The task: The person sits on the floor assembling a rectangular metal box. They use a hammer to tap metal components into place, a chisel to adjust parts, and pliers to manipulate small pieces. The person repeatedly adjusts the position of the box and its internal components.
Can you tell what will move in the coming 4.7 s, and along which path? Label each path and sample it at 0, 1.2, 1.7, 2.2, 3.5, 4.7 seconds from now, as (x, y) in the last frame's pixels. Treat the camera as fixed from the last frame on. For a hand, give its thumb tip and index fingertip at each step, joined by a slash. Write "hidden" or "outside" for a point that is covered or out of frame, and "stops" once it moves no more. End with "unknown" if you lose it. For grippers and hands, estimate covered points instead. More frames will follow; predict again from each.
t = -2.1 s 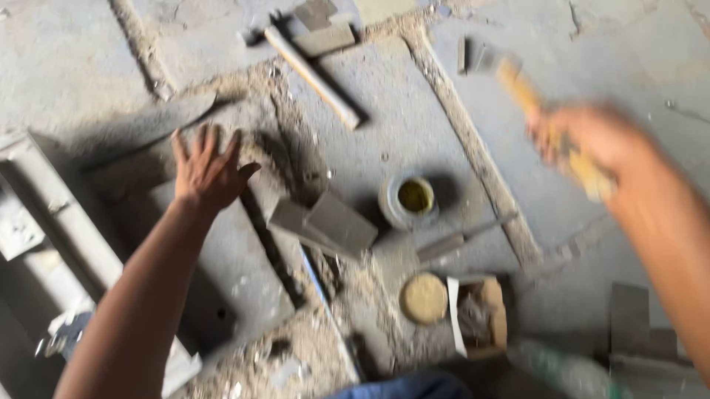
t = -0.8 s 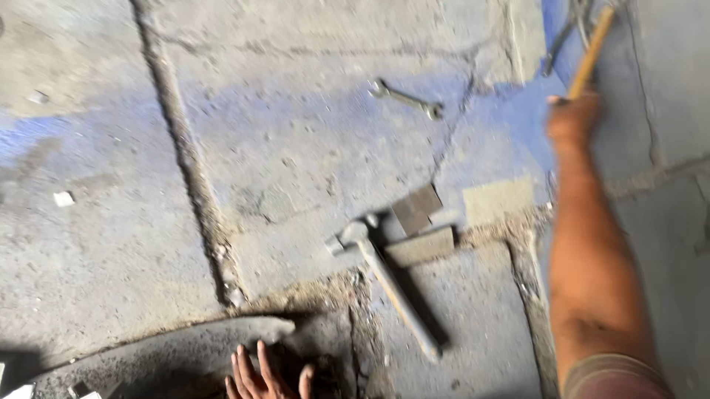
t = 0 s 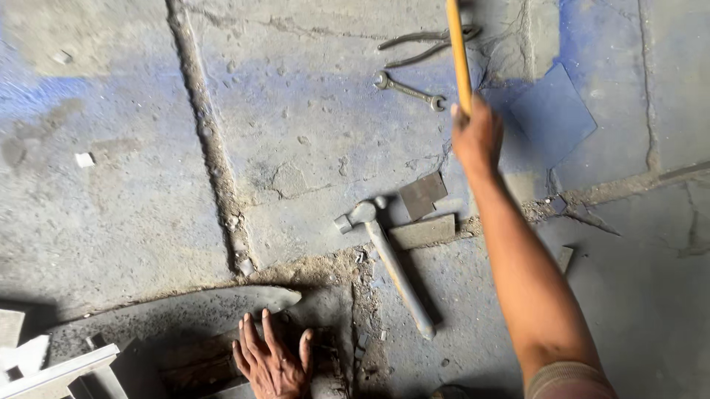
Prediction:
hammer with long yellow wooden handle: (459, 55) (482, 155) outside outside outside outside
steel pliers: (430, 44) (421, 170) outside hidden outside outside
rectangular metal box with lock mechanism: (61, 375) (61, 375) (61, 375) (150, 246) (155, 255) (178, 290)
left hand: (307, 334)/(262, 314) (297, 296)/(230, 274) outside outside outside outside
right hand: (452, 114)/(460, 117) (432, 180)/(447, 174) outside outside outside outside

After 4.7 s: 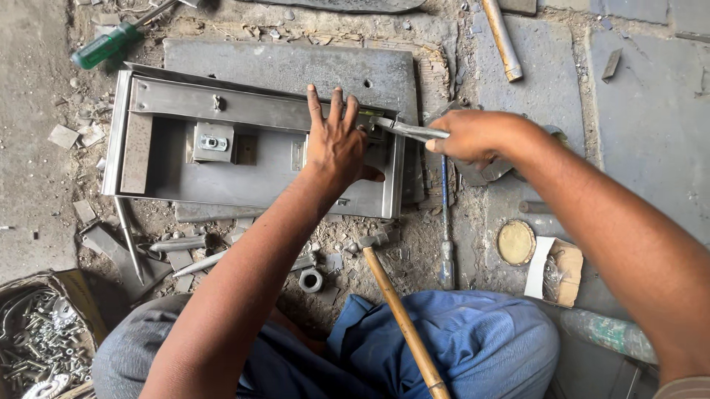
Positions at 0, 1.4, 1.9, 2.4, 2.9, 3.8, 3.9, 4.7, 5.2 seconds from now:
steel pliers: (427, 134) (437, 212) (457, 208) (469, 198) (419, 192) (419, 184) (420, 183) (490, 233) (475, 244)
rectangular metal box with lock mechanism: (255, 144) (260, 155) (251, 152) (243, 124) (233, 122) (247, 135) (249, 134) (265, 150) (250, 169)
left hand: (380, 180)/(359, 135) (362, 129)/(349, 96) (299, 98)/(296, 93) (272, 77)/(277, 46) (367, 120)/(337, 56) (378, 116)/(352, 77) (378, 117)/(353, 78) (364, 115)/(343, 94) (347, 123)/(326, 115)
right hand: (430, 149)/(429, 142) (440, 238)/(426, 222) (446, 230)/(435, 209) (454, 222)/(442, 196) (414, 214)/(387, 187) (408, 190)/(390, 176) (409, 188)/(390, 178) (466, 247)/(466, 251) (421, 288)/(446, 261)

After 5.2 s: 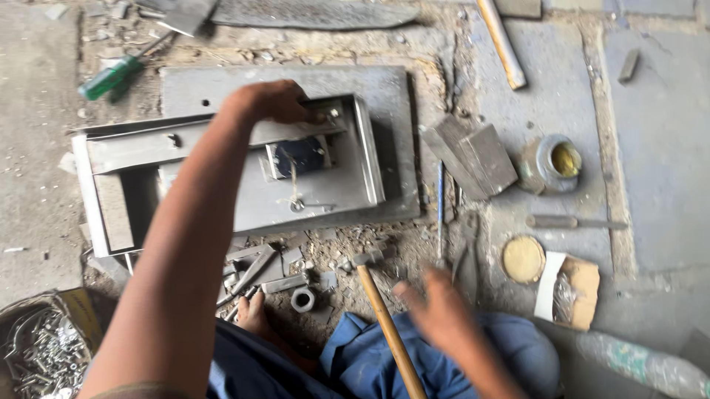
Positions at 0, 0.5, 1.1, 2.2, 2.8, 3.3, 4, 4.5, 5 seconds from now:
hammer with long yellow wooden handle: (387, 327) (427, 280) (372, 162) (372, 158) (338, 154) (325, 139) (294, 141) (304, 139) (306, 143)
left hand: (323, 124)/(302, 116) (320, 125)/(301, 97) (316, 124)/(300, 98) (322, 127)/(302, 100) (324, 126)/(299, 89) (325, 123)/(302, 90) (325, 121)/(305, 88) (321, 120)/(303, 88) (323, 123)/(297, 89)
right hand: (399, 292)/(426, 263) (413, 290)/(411, 261) (378, 174)/(382, 141) (388, 174)/(386, 139) (378, 171)/(364, 132) (382, 164)/(370, 125) (375, 164)/(358, 127) (378, 161)/(369, 125) (386, 168)/(373, 131)

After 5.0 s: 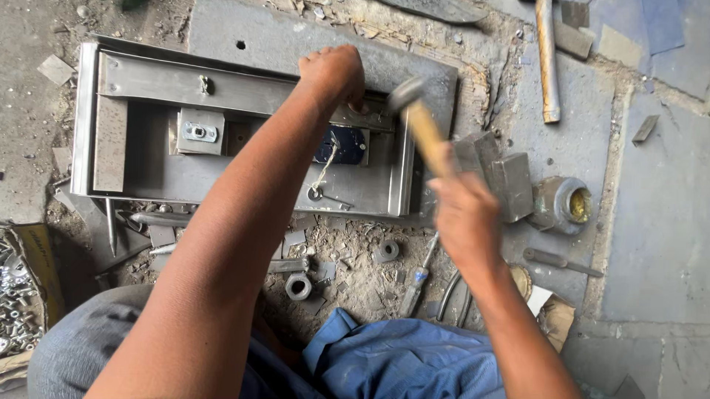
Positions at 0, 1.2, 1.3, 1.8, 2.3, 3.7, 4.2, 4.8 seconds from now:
hammer with long yellow wooden handle: (438, 158) outside outside outside outside outside outside (602, 271)
rectangular metal box with lock mechanism: (242, 131) (277, 107) (278, 106) (311, 136) (300, 134) (298, 129) (298, 118) (304, 124)
left hand: (361, 108)/(340, 60) (123, 76)/(53, 26) (130, 80)/(28, 8) (152, 61)/(98, 28) (120, 26)/(102, 6) (192, 79)/outside (169, 65)/outside (173, 63)/outside
right hand: (438, 185)/(442, 145) (373, 255)/(405, 226) (387, 254)/(415, 225) (413, 180)/(438, 171) (417, 188)/(428, 168) (420, 178)/(438, 160) (381, 296)/(388, 273) (497, 168)/(491, 131)

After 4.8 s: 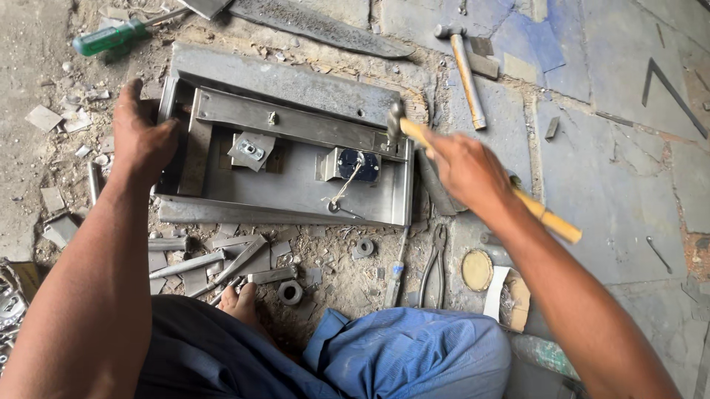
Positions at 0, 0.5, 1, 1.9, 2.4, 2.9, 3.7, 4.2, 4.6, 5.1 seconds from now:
hammer with long yellow wooden handle: (483, 177) (456, 154) (461, 134) (382, 347) stops
rectangular metal box with lock mechanism: (285, 153) (287, 155) (292, 152) (313, 142) (304, 161) (297, 171) stops
left hand: (176, 121)/(139, 79) (180, 125)/(152, 83) (187, 122)/(159, 80) (221, 117)/(154, 43) (207, 124)/(152, 78) (216, 150)/(125, 80) (200, 147)/(111, 79) (199, 148)/(116, 87) (210, 137)/(127, 81) (346, 179)/(325, 123)
right hand: (436, 151)/(426, 126) (412, 131)/(395, 123) (402, 127)/(386, 125) (370, 259)/(362, 238) (412, 202)/(416, 198) (396, 200)/(407, 210) (397, 196)/(399, 192) (402, 196)/(409, 190) (399, 195)/(407, 189) (355, 305)/(376, 275)

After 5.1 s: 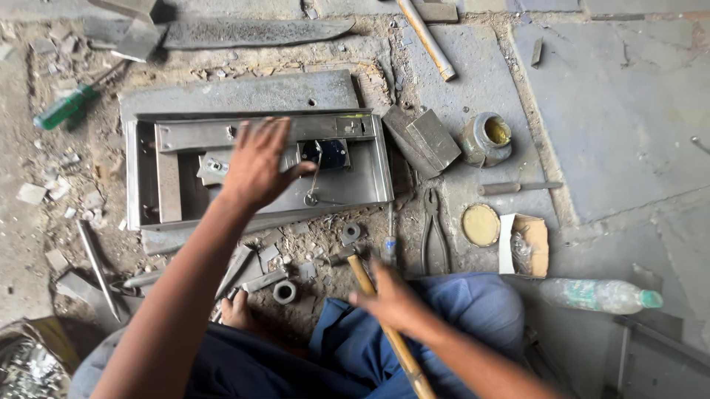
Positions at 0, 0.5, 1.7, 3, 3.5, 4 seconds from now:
hammer with long yellow wooden handle: (385, 321) (420, 174) (426, 141) (399, 182) (393, 183) (388, 165)
left hand: (309, 164)/(276, 117) (326, 169)/(290, 130) (326, 175)/(290, 134) (323, 175)/(288, 129) stops
right hand: (356, 282)/(373, 250) (404, 174)/(395, 134) (394, 129)/(371, 117) (386, 163)/(394, 138) (380, 159)/(384, 137) (379, 158)/(381, 130)

